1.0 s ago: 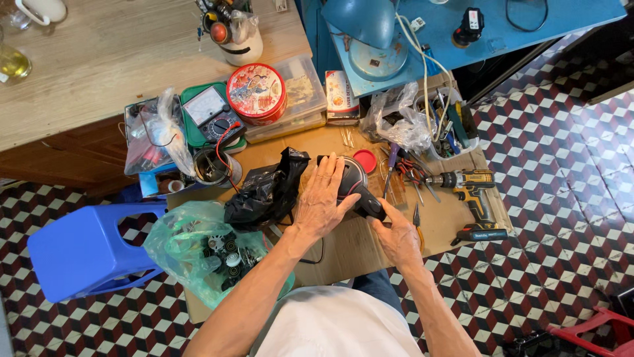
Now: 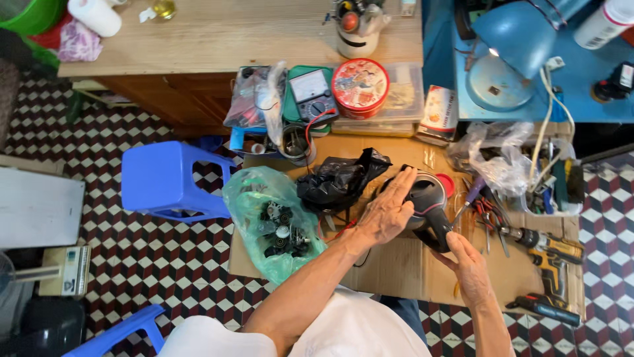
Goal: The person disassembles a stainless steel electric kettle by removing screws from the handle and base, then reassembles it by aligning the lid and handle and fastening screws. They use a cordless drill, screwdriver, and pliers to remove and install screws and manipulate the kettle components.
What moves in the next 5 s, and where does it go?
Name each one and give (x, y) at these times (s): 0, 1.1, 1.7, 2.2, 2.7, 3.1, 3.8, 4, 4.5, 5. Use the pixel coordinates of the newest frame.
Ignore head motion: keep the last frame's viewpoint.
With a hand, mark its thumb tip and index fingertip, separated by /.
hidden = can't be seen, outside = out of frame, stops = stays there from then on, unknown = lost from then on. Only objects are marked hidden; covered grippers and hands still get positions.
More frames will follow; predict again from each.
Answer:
black plastic bag: (339, 182) (339, 182) (339, 182) (328, 179) (344, 175) (353, 130) (363, 128) (363, 128) (368, 138) (307, 141)
green plastic bag of parts: (270, 222) (270, 222) (270, 222) (270, 222) (270, 222) (270, 222) (260, 198) (278, 182) (277, 175) (263, 175)
left hand: (407, 205)/(410, 171) (405, 210)/(410, 175) (372, 225)/(362, 188) (328, 180)/(280, 147) (340, 178)/(339, 166) (307, 217)/(295, 193) (299, 213)/(286, 190) (304, 181)/(295, 169) (310, 174)/(302, 168) (294, 186)/(279, 173)
right hand: (453, 235)/(438, 232) (449, 238)/(435, 237) (430, 244)/(447, 239) (455, 237)/(491, 216) (362, 167)/(355, 166) (378, 165)/(380, 154) (300, 248)/(289, 241) (350, 177)/(351, 159) (383, 122)/(380, 109) (331, 154)/(326, 133)

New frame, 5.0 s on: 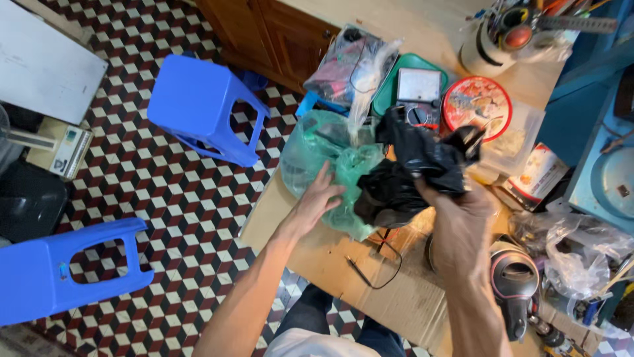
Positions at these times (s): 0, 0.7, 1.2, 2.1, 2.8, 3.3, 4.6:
black plastic bag: (414, 171) (346, 173) (343, 179) (333, 182) stops
clear crumpled plastic bag: (567, 253) (567, 253) (567, 253) (567, 253) (533, 240) (591, 284) (369, 169)
left hand: (342, 185)/(327, 160) (335, 197)/(340, 177) (328, 188)/(328, 173) (454, 271)/(451, 258) (394, 283)/(393, 259) (535, 309)/(554, 224) (380, 159)/(366, 150)
right hand: (420, 186)/(425, 162) (350, 204)/(350, 183) (326, 214)/(338, 196) (475, 326)/(492, 315) (545, 257)/(543, 246) (618, 310)/(616, 293) (549, 332)/(545, 317)

